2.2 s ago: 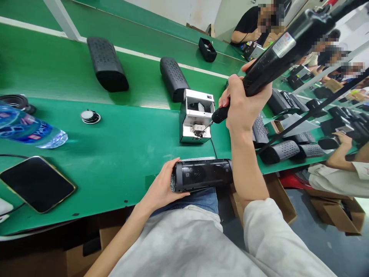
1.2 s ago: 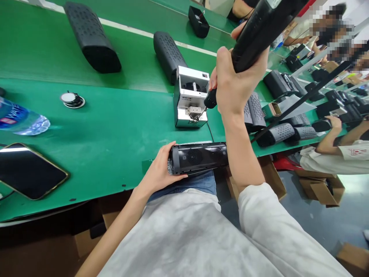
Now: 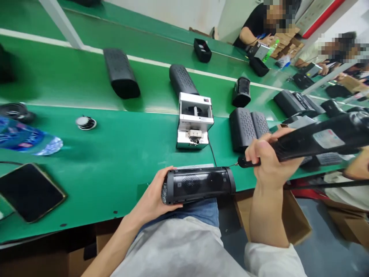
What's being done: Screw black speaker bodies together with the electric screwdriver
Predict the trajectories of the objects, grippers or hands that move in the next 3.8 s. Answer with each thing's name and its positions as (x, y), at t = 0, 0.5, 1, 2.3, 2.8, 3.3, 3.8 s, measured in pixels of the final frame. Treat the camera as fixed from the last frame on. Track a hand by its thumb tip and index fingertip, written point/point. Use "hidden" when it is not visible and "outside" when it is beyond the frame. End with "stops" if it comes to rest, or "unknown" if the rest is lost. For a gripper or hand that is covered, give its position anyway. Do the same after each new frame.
black electric screwdriver: (306, 142) (303, 139) (284, 84) hidden hidden hidden (262, 69)
black speaker body: (199, 185) (198, 183) (197, 186) (196, 190) (192, 189) (196, 187) (197, 185)
right hand: (254, 140)/(271, 140) (256, 141)/(270, 139) (227, 83)/(240, 89) unknown

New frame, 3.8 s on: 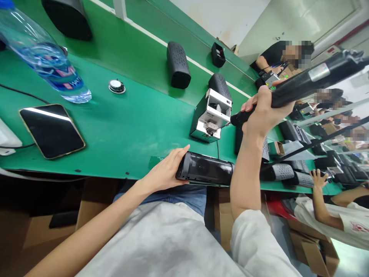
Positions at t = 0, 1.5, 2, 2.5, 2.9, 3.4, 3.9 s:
black electric screwdriver: (300, 86) (261, 202) (260, 192) (259, 182) (312, 106) (297, 90) (325, 210)
right hand: (267, 77)/(273, 88) (231, 187)/(257, 190) unknown

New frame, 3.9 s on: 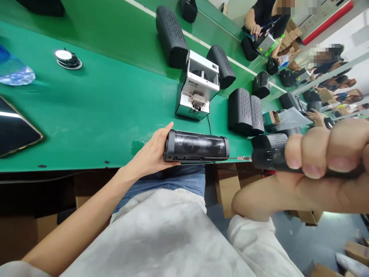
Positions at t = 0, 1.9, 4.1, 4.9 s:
black electric screwdriver: (329, 160) (368, 63) hidden (279, 2)
right hand: (342, 107)/(333, 140) outside/(360, 53) unknown

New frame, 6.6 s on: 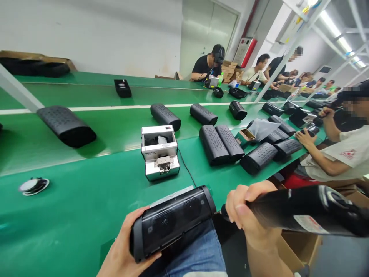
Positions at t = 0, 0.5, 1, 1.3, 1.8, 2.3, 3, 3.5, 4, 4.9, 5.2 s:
black electric screwdriver: (294, 211) outside (239, 192) (232, 184) (230, 186) (229, 188) (251, 196) (306, 200) (180, 104) (118, 154) (77, 169)
black speaker body: (173, 222) (169, 219) (104, 123) (135, 117) (148, 116) stops
black speaker body: (165, 117) (165, 117) (165, 117) (165, 117) (165, 117) (168, 142) (174, 202) (180, 204) (181, 215) stops
left hand: (153, 244)/(143, 211) (145, 251)/(135, 213) (110, 137)/(68, 132) (142, 127)/(118, 119) (172, 110)/(166, 117) unknown
right hand: (239, 200)/(249, 202) (306, 198)/(312, 188) (237, 186)/(233, 183) (227, 186)/(222, 185) unknown

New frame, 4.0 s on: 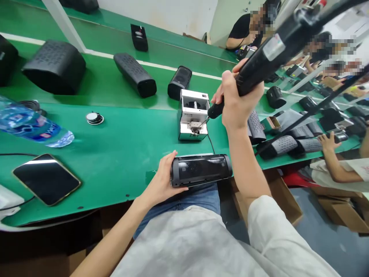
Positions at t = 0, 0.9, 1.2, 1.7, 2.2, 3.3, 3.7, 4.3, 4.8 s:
black electric screwdriver: (262, 65) (228, 91) (209, 94) (190, 104) (181, 109) (242, 65) (246, 93) (227, 114) (218, 121)
black speaker body: (201, 170) (203, 169) (202, 170) (197, 170) (192, 170) (199, 171) (202, 171) stops
right hand: (227, 69)/(230, 73) (206, 75)/(216, 68) (190, 84)/(196, 75) unknown

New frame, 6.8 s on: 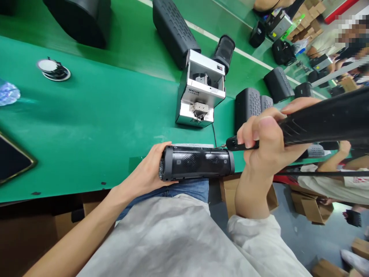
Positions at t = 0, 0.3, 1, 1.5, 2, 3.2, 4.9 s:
black electric screwdriver: (306, 125) (292, 127) outside (362, 16) outside (344, 130) hidden
left hand: (176, 179)/(173, 145) (177, 178)/(174, 145) (176, 178)/(173, 143) (175, 177)/(172, 144) (176, 176)/(172, 143) (175, 177)/(171, 144) (180, 187)/(170, 142)
right hand: (258, 114)/(284, 114) (256, 117)/(276, 118) outside/(330, 3) outside/(297, 23) outside (284, 123)/(300, 125) unknown

